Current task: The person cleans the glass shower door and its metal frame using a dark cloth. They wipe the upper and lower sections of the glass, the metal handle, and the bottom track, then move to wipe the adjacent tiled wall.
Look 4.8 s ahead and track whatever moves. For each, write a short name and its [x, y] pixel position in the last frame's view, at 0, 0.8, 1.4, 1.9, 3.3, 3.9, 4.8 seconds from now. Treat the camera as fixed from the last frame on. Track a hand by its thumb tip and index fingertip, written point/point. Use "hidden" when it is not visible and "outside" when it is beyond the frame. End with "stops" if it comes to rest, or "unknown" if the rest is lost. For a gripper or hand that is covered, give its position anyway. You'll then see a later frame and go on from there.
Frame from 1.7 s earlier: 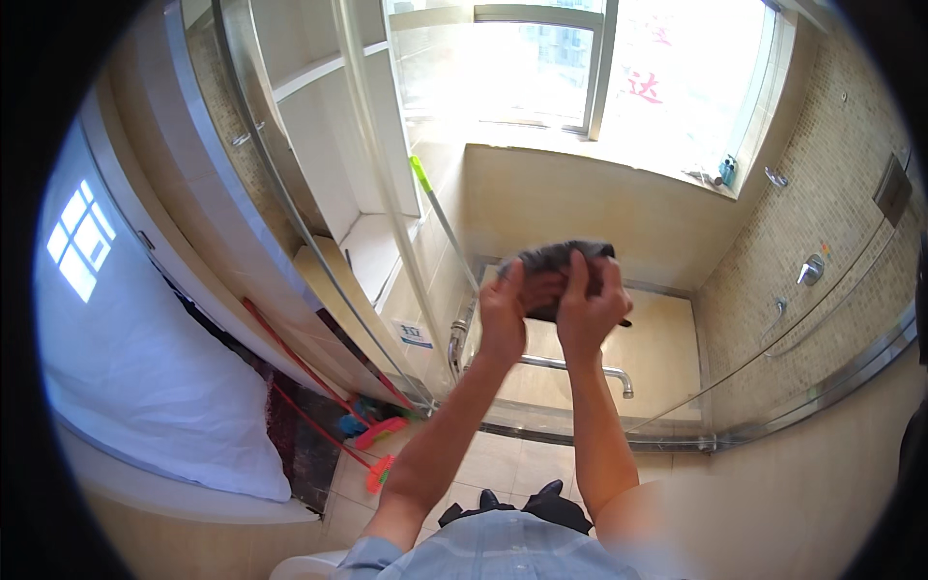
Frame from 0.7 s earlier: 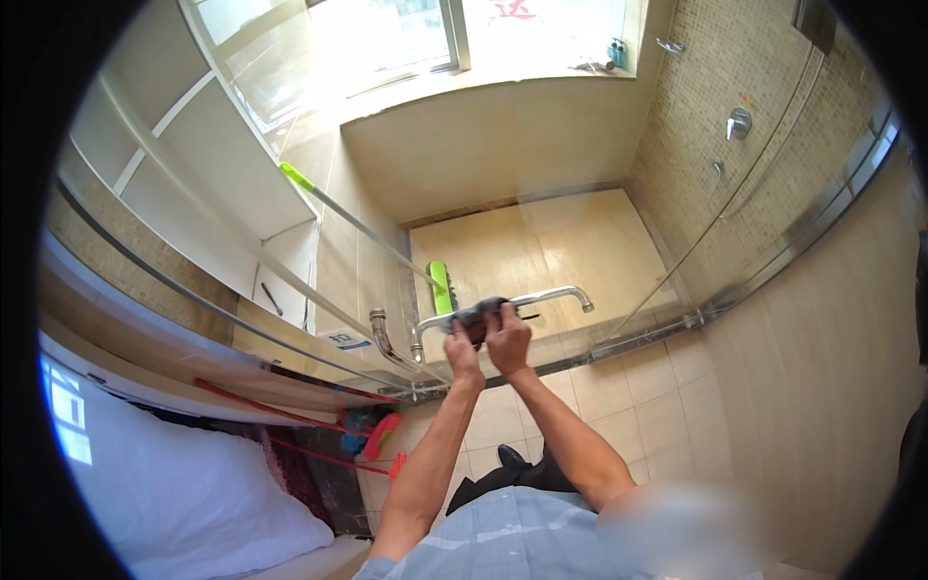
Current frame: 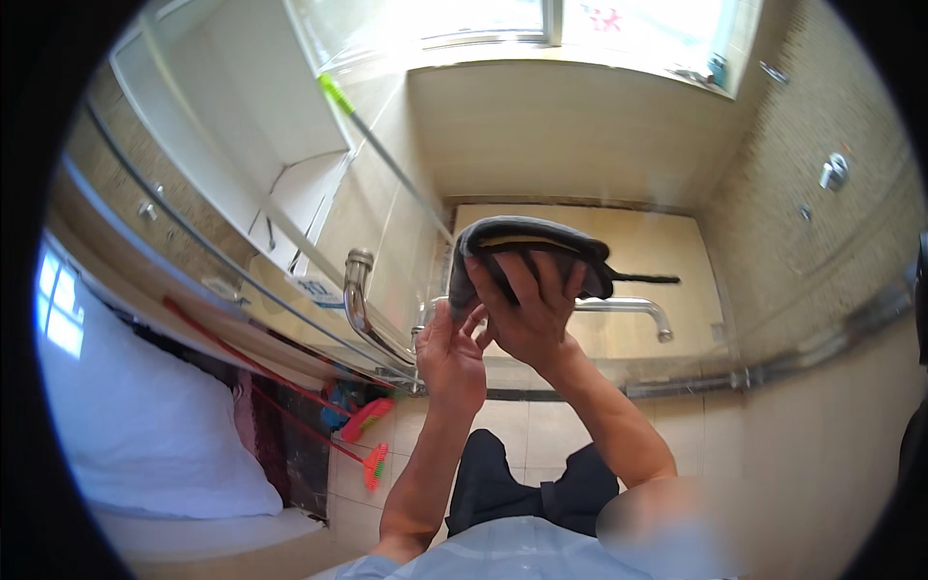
dark gray and yellow cloth: [529, 258] [522, 304] [433, 331] [465, 332] [641, 357] [684, 340] [713, 332]
left hand: [435, 308]/[457, 305] [477, 353]/[468, 343] [442, 362]/[425, 351] [478, 349]/[467, 337] [637, 383]/[656, 371] [622, 347]/[626, 340] [635, 344]/[642, 347]
right hand: [482, 292]/[470, 258] [488, 313]/[482, 303] [426, 345]/[402, 330] [455, 346]/[433, 332] [605, 360]/[625, 353] [657, 335]/[682, 324] [686, 323]/[713, 312]

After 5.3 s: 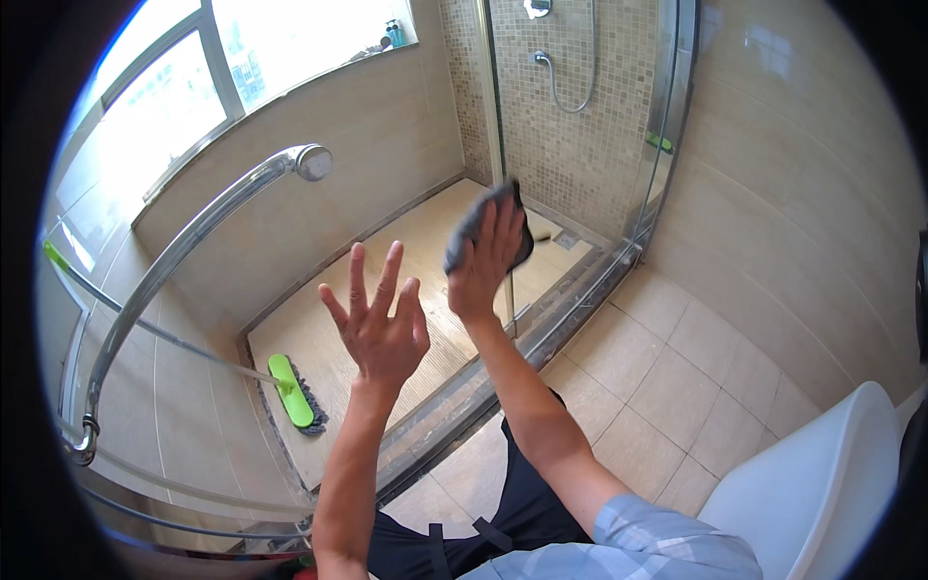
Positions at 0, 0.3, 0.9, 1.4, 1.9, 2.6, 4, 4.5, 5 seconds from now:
dark gray and yellow cloth: [490, 232] [501, 326] [481, 326] [439, 239] [347, 369] [324, 389] [257, 445] [152, 407] [232, 480]
left hand: [408, 293]/[413, 289] [420, 300]/[425, 294] [420, 310]/[417, 298] [380, 343]/[374, 324] [382, 394]/[366, 373] [369, 408]/[353, 397] [290, 440]/[257, 435] [206, 430]/[179, 430] [263, 477]/[237, 486]
right hand: [467, 240]/[494, 201] [493, 324]/[515, 305] [473, 324]/[498, 303] [410, 247]/[442, 201] [326, 404]/[304, 375] [334, 421]/[303, 407] [277, 464]/[241, 465] [170, 455]/[136, 433] [253, 492]/[218, 493]

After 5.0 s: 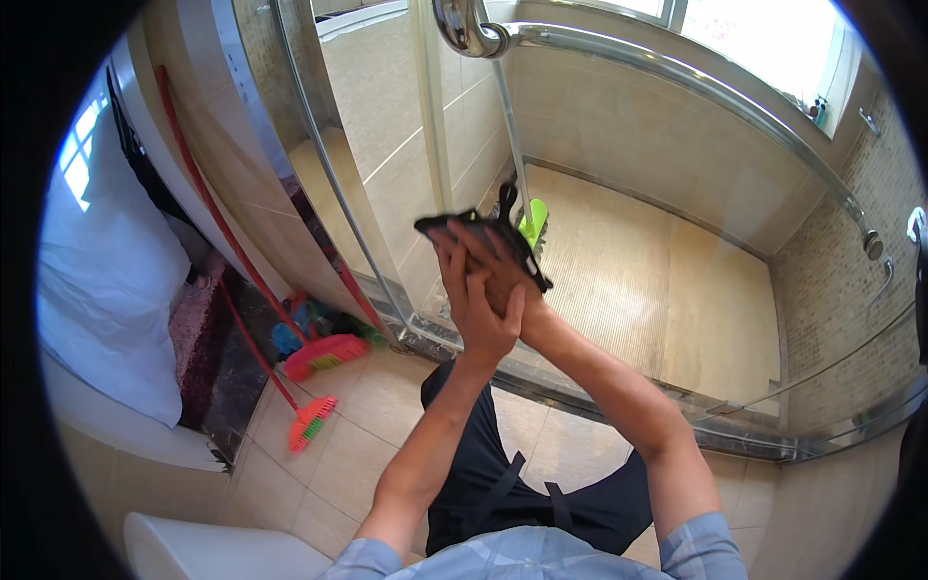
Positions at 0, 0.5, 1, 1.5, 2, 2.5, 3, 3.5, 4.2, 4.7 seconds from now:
dark gray and yellow cloth: [483, 249] [540, 320] [545, 233] [612, 343] [569, 326] [706, 305] [725, 363] [745, 378] [766, 396] [712, 400]
left hand: [527, 286]/[492, 262] [571, 352]/[548, 326] [578, 284]/[557, 260] [626, 392]/[621, 373] [583, 367]/[576, 345] [609, 357]/[612, 348] [622, 385]/[617, 364] [636, 399]/[632, 380] [671, 388]/[668, 367] [648, 393]/[645, 376]
right hand: [474, 274]/[445, 238] [526, 347]/[503, 321] [508, 266]/[494, 223] [585, 361]/[579, 337] [554, 346]/[545, 319] [658, 309]/[679, 279] [698, 360]/[725, 345] [723, 373]/[755, 370] [763, 390]/[776, 398] [713, 394]/[724, 406]

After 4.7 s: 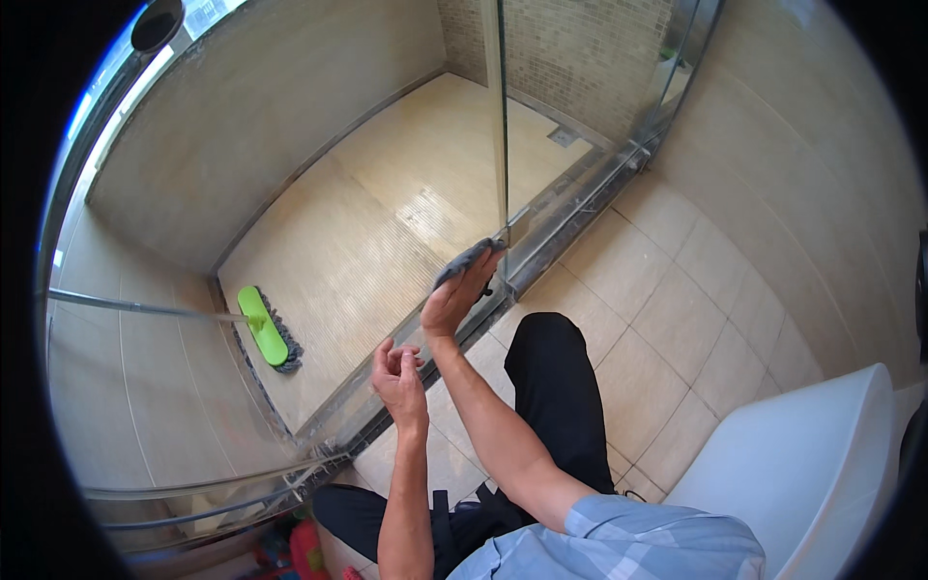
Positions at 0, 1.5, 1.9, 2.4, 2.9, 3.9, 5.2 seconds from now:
dark gray and yellow cloth: [470, 264] [491, 309] [452, 348] [456, 321] [399, 288] [388, 361] [397, 353]
left hand: [407, 348]/[392, 336] [452, 380]/[439, 368] [431, 411]/[415, 401] [406, 381]/[406, 372] [402, 386]/[404, 377] [386, 363]/[401, 357] [392, 352]/[409, 361]
right hand: [459, 264]/[491, 247] [497, 288]/[482, 284] [461, 327]/[444, 323] [470, 278]/[444, 275] [386, 307]/[419, 258] [399, 360]/[414, 343] [414, 338]/[412, 341]

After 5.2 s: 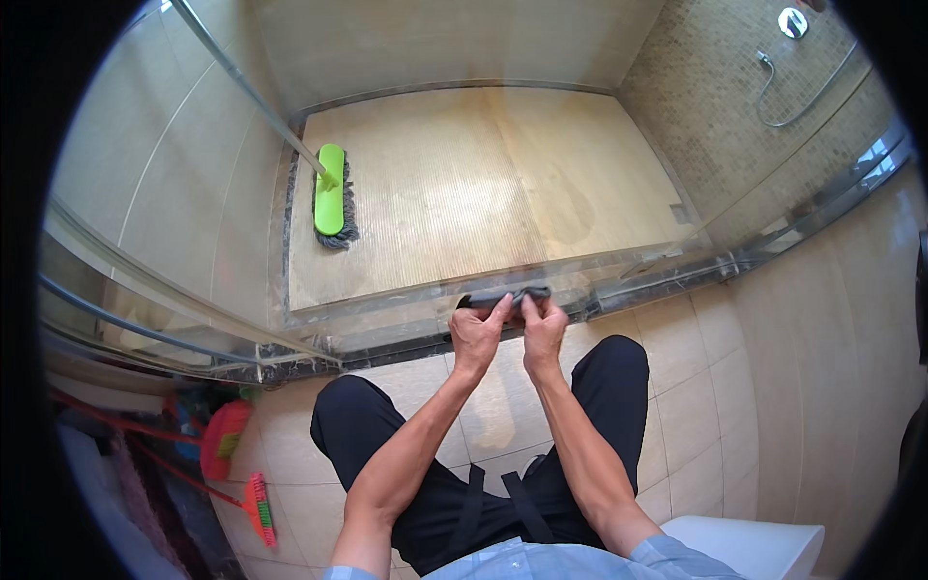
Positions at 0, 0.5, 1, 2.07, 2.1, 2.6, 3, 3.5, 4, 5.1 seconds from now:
dark gray and yellow cloth: [503, 299] [468, 299] [465, 318] [465, 333] [470, 332] [468, 334] [362, 357] [292, 332] [179, 237] [315, 333]
left hand: [506, 295]/[510, 314] [451, 305]/[464, 309] [456, 315]/[470, 319] [456, 348]/[451, 340] [457, 349]/[450, 338] [459, 358]/[452, 348] [382, 352]/[368, 344] [271, 385]/[257, 383] [308, 343]/[299, 339] [275, 364]/[295, 330]
right hand: [527, 295]/[520, 297] [491, 293]/[478, 304] [468, 318]/[457, 320] [456, 336]/[455, 333] [460, 336]/[459, 333] [460, 335]/[456, 332] [399, 369]/[393, 365] [294, 328]/[278, 321] [223, 290]/[193, 199] [322, 373]/[300, 353]

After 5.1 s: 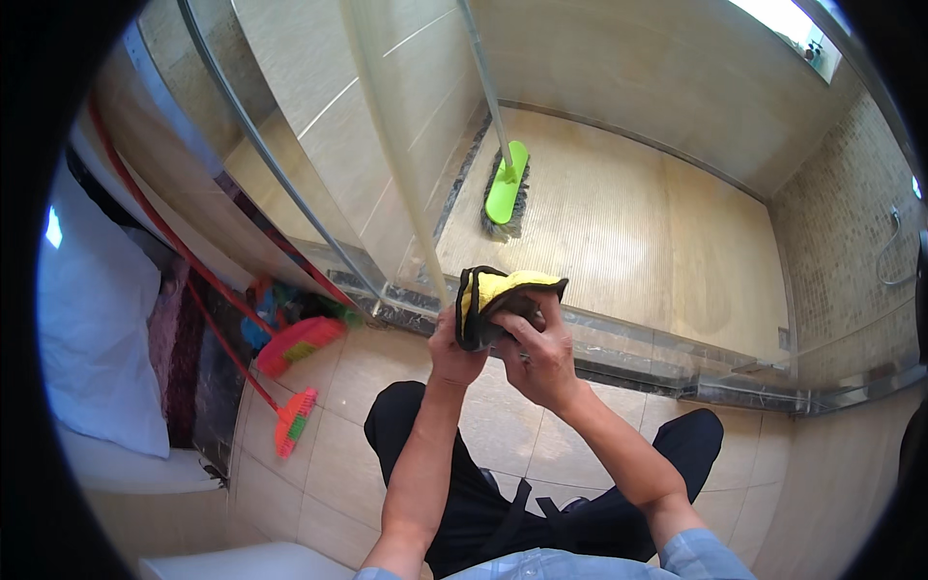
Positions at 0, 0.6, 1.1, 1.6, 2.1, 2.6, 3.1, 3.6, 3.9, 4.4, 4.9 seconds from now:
dark gray and yellow cloth: [505, 300] [481, 295] [557, 292] [583, 344] [639, 299] [654, 352] [731, 370] [579, 346] [557, 348] [535, 391] [477, 425]
left hand: [442, 308]/[477, 288] [442, 310]/[453, 301] [490, 299]/[504, 302] [526, 347]/[530, 346] [544, 331]/[542, 324] [568, 341]/[568, 335] [570, 342]/[571, 337] [544, 342]/[539, 335] [549, 346]/[544, 330] [516, 385]/[506, 366] [546, 440]/[517, 366]
right hand: [496, 336]/[493, 310] [470, 323]/[466, 302] [552, 307]/[545, 296] [580, 358]/[575, 349] [625, 318]/[638, 312] [644, 358]/[656, 355] [732, 372]/[740, 377] [571, 348]/[588, 340] [569, 364]/[560, 342] [550, 396]/[543, 384] [522, 401]/[485, 402]

